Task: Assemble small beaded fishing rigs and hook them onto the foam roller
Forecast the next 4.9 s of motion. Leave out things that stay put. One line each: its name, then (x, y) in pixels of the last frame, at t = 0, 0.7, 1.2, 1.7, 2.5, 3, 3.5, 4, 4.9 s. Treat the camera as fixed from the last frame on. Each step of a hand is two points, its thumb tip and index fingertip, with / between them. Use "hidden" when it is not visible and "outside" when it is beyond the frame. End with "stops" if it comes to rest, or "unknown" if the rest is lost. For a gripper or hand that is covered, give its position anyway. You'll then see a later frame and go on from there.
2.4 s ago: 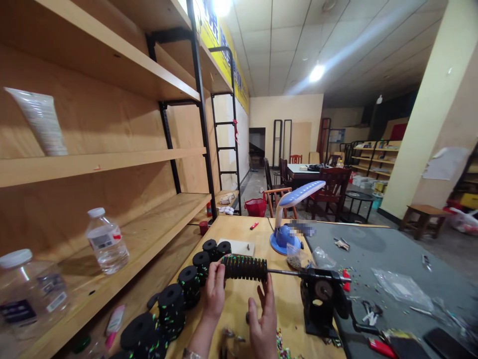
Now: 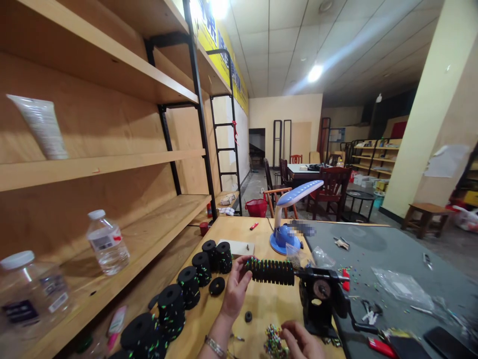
black ribbed foam roller: (270, 271) (273, 272) (275, 272) (276, 272) (258, 268) stops
small black round nut: (248, 317) (248, 317) (248, 317) (248, 317) (248, 317) (251, 310) (247, 269) stops
left hand: (251, 271)/(250, 258) (252, 273)/(250, 259) (254, 273)/(250, 259) (257, 274)/(253, 259) (257, 287)/(251, 263) (254, 323)/(254, 316) (246, 265)/(247, 263) (248, 271)/(245, 260) (240, 262)/(242, 262)

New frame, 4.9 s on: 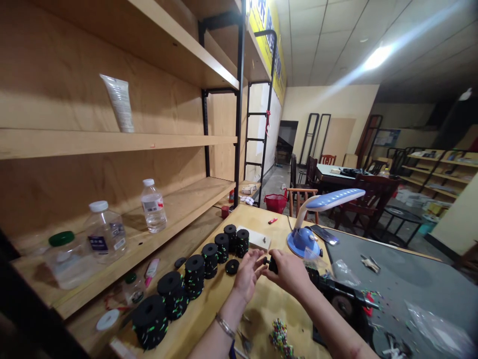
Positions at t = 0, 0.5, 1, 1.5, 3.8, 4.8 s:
black ribbed foam roller: (278, 265) (277, 266) (296, 272) (295, 271) (294, 275) (290, 273)
left hand: (259, 254)/(260, 254) (247, 243)/(258, 246) (252, 239)/(257, 244) (240, 235)/(251, 242) (269, 260)/(267, 260) (273, 262)/(267, 262)
right hand: (266, 270)/(270, 259) (267, 272)/(269, 260) (265, 273)/(270, 260) (265, 273)/(271, 261) (273, 296)/(279, 266) outside

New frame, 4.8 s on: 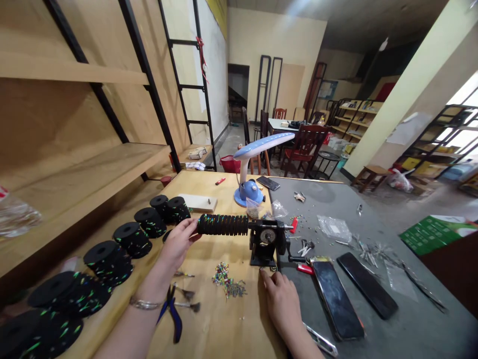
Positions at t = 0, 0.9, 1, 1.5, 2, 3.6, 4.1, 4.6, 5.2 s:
right hand: (274, 286)/(263, 270) (280, 285)/(272, 270) (279, 285)/(270, 270) (286, 284)/(276, 267) (280, 283)/(270, 269) (310, 275)/(304, 270) (334, 283)/(322, 270) (322, 259)/(314, 254) (310, 263)/(304, 259)

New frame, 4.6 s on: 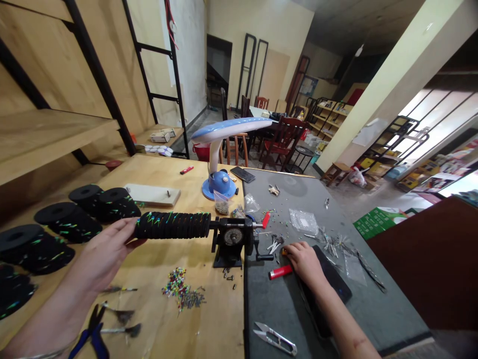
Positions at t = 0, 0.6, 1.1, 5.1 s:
right hand: (290, 253)/(283, 249) (279, 258)/(274, 253) (283, 260)/(276, 257) (295, 246)/(292, 246)

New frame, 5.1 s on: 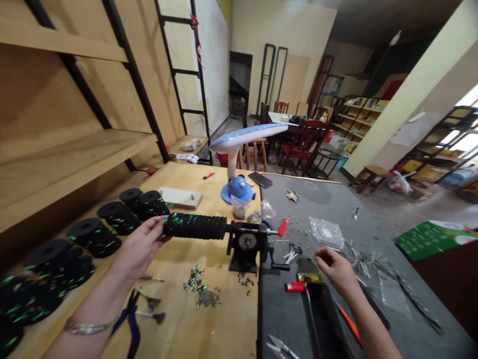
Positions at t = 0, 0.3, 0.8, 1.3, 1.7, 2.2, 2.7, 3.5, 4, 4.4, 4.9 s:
left hand: (173, 223)/(169, 219) (168, 226)/(168, 214) (169, 226)/(168, 220) (172, 220)/(168, 221) (167, 220)/(169, 218) (164, 218)/(168, 220) (168, 218)/(172, 218) (166, 213)/(174, 218) (167, 219)/(173, 218) (165, 218)/(172, 216) (167, 215)/(172, 219)
right hand: (315, 258)/(312, 258) (282, 288)/(278, 288) (258, 290)/(250, 290) (314, 261)/(310, 259) (313, 262)/(312, 266) (257, 281)/(254, 284) (246, 263)/(248, 251) (196, 235)/(201, 212) stops

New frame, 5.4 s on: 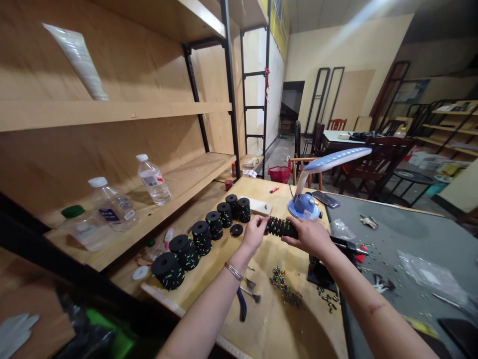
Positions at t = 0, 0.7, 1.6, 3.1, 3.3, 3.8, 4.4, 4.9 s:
small beaded fishing rig: hidden hidden (309, 263) (310, 326) (334, 357) outside (309, 342) (296, 328)
left hand: (269, 217)/(268, 224) (260, 253)/(257, 252) (313, 265)/(304, 255) (294, 310)/(308, 300) (336, 357)/outside (332, 357)/outside (325, 358)/outside (307, 346)/(301, 330)
right hand: (284, 237)/(287, 221) (298, 246)/(297, 232) (308, 260)/(307, 267) (317, 324)/(315, 337) (337, 358)/outside outside (321, 349)/(312, 352) (316, 334)/(310, 345)

